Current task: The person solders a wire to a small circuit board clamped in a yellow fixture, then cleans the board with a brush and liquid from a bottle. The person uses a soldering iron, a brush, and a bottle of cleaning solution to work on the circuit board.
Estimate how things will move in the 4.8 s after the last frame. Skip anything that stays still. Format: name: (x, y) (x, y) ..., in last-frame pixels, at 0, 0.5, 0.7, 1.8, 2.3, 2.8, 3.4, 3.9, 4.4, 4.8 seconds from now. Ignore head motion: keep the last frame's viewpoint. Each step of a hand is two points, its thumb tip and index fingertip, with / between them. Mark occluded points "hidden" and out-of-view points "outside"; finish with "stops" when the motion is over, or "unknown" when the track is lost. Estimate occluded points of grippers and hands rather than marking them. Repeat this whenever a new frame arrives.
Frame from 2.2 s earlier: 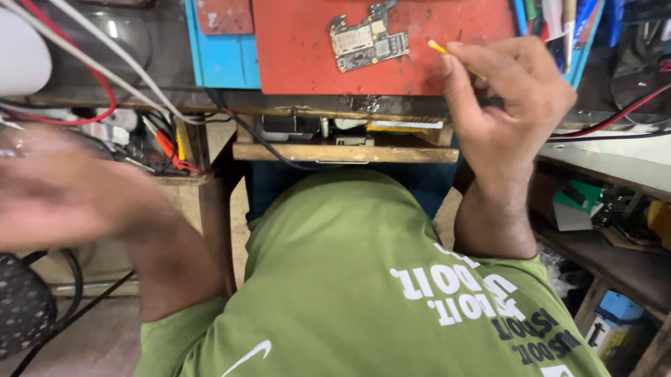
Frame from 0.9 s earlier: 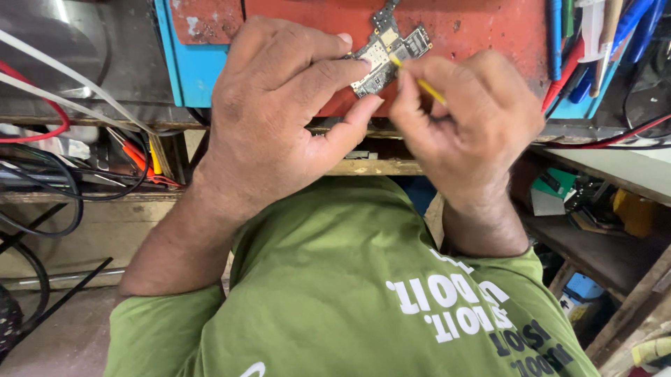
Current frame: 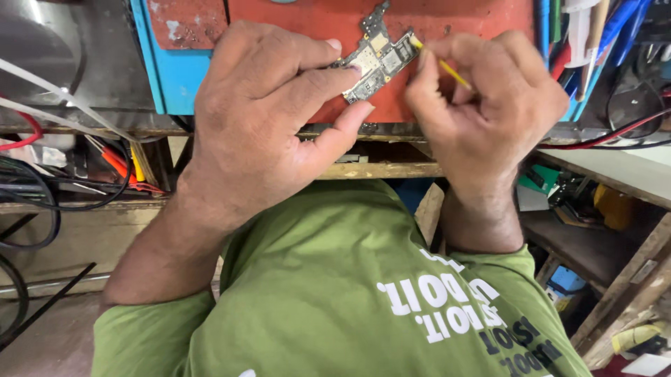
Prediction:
yellow cotton swab: (446, 67) (434, 94) (437, 95) (424, 82) (422, 87) (420, 84) (432, 79) (426, 88) (433, 78) (433, 77)
left hand: (350, 111)/(344, 82) (349, 112)/(346, 83) (349, 112)/(347, 81) (339, 116)/(341, 83) stops
right hand: (420, 68)/(430, 67) (427, 75)/(436, 70) (427, 80)/(438, 75) (412, 82)/(420, 79) (409, 85)/(415, 82) (410, 72)/(416, 71) (419, 72)/(426, 72) (410, 81)/(417, 80) (421, 66)/(426, 65) (425, 67)/(429, 65)

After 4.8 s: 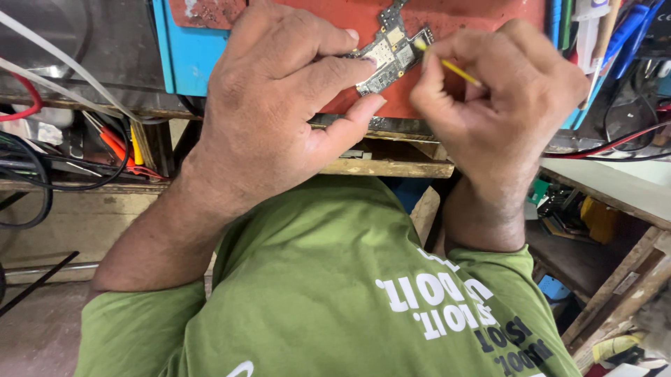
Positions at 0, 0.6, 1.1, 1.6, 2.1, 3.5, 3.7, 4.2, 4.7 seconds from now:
yellow cotton swab: (451, 66) (459, 71) (463, 68) (460, 54) (433, 76) (438, 73) (438, 81) (445, 81) (453, 64)
right hand: (443, 56)/(449, 53) (450, 54)/(457, 49) (456, 61)/(458, 54) (452, 50)/(461, 49) (432, 63)/(437, 59) (425, 61)/(434, 61) (427, 60)/(435, 59) (429, 72)/(435, 75) (439, 56)/(446, 55)

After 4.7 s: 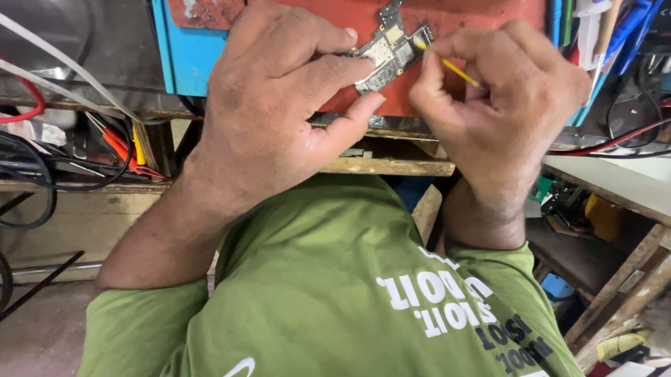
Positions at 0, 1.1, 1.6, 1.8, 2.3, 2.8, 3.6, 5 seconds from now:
small phone circuit board: (388, 51) (374, 52) (377, 43) (383, 16) outside stops
yellow cotton swab: (450, 66) (584, 94) stops
tiny dark chip: hidden hidden hidden hidden (441, 120) (366, 97) (380, 115) (339, 56)
left hand: (350, 104)/(351, 74) (350, 100)/(356, 60) (352, 89)/(355, 55) unknown
right hand: (436, 59)/(443, 57) (467, 26)/(488, 5) (527, 32)/(552, 26) (531, 78)/(555, 80) (450, 125)/(470, 128) (390, 140)/(398, 128) (302, 275)/(261, 249) (15, 19)/outside

